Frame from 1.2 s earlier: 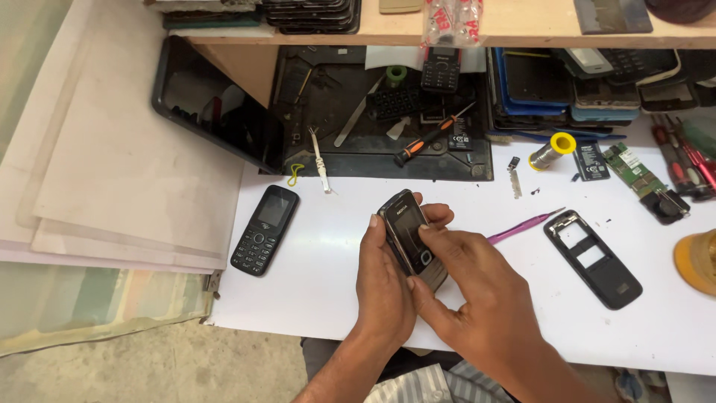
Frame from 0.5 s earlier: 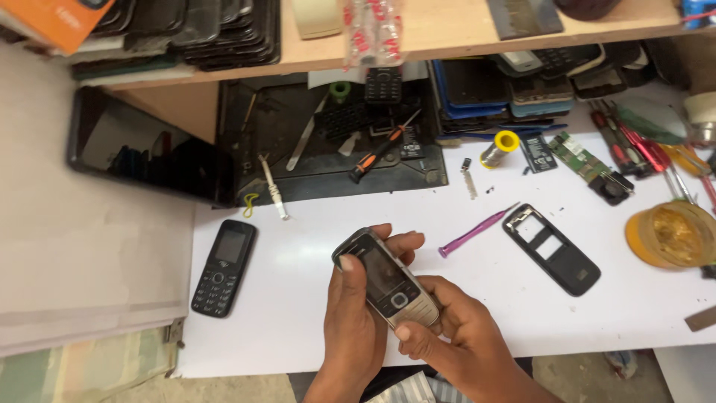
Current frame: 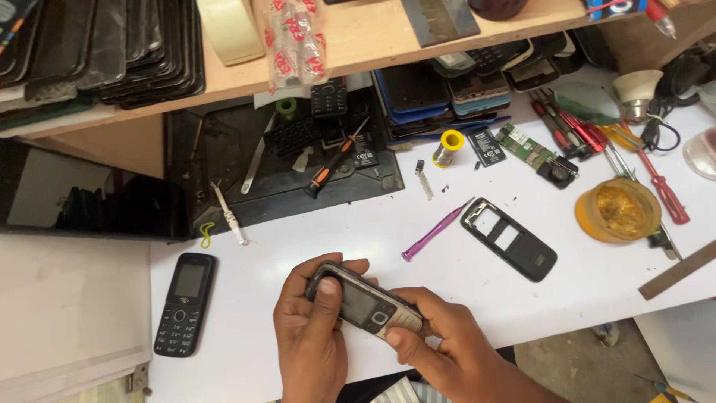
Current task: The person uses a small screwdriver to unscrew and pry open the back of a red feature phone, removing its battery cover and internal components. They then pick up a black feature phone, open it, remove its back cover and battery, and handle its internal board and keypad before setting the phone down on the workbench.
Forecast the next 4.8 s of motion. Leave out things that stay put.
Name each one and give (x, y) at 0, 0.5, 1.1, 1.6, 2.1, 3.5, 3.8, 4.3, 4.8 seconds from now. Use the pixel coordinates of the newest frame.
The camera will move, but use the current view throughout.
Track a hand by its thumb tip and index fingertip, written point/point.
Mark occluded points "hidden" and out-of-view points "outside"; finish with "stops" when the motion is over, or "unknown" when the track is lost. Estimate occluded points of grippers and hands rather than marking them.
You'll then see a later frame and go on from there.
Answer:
black and silver Nokia feature phone: (367, 306) (389, 298) (417, 297) (422, 305) (405, 308) (374, 294) (387, 301) (385, 308) (381, 303)
left hand: (329, 279)/(339, 260) (351, 292)/(352, 272) (400, 308)/(390, 284) (400, 314)/(393, 296) (375, 309)/(373, 296) (357, 299)/(358, 280) (365, 315)/(363, 282) (338, 310)/(348, 290) (330, 295)/(338, 268)
right hand: (396, 330)/(383, 310) (436, 306)/(416, 283) (450, 302)/(436, 275) (454, 305)/(446, 284) (476, 312)/(450, 293) (400, 304)/(391, 275) (403, 308)/(396, 281) (416, 320)/(406, 286) (424, 322)/(412, 284)

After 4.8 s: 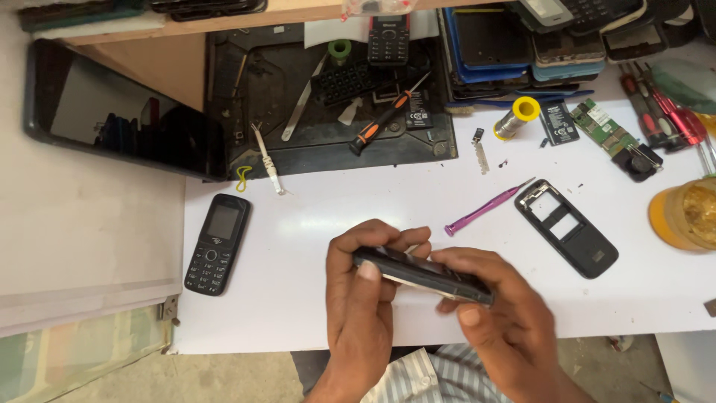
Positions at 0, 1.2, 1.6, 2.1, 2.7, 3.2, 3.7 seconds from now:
black and silver Nokia feature phone: (423, 276) (461, 265) (424, 248) (425, 271) (451, 285) (444, 283) (438, 273)
left hand: (371, 261)/(381, 234) (393, 254)/(422, 229) (428, 257)/(416, 237) (427, 252)/(410, 209) (451, 256)/(436, 222) (420, 236)/(439, 216) (418, 234)/(425, 213)
right hand: (467, 304)/(457, 262) (475, 286)/(500, 232) (453, 288)/(447, 247) (445, 320)/(436, 283) (468, 319)/(457, 296) (468, 302)/(449, 271) (459, 314)/(441, 299)

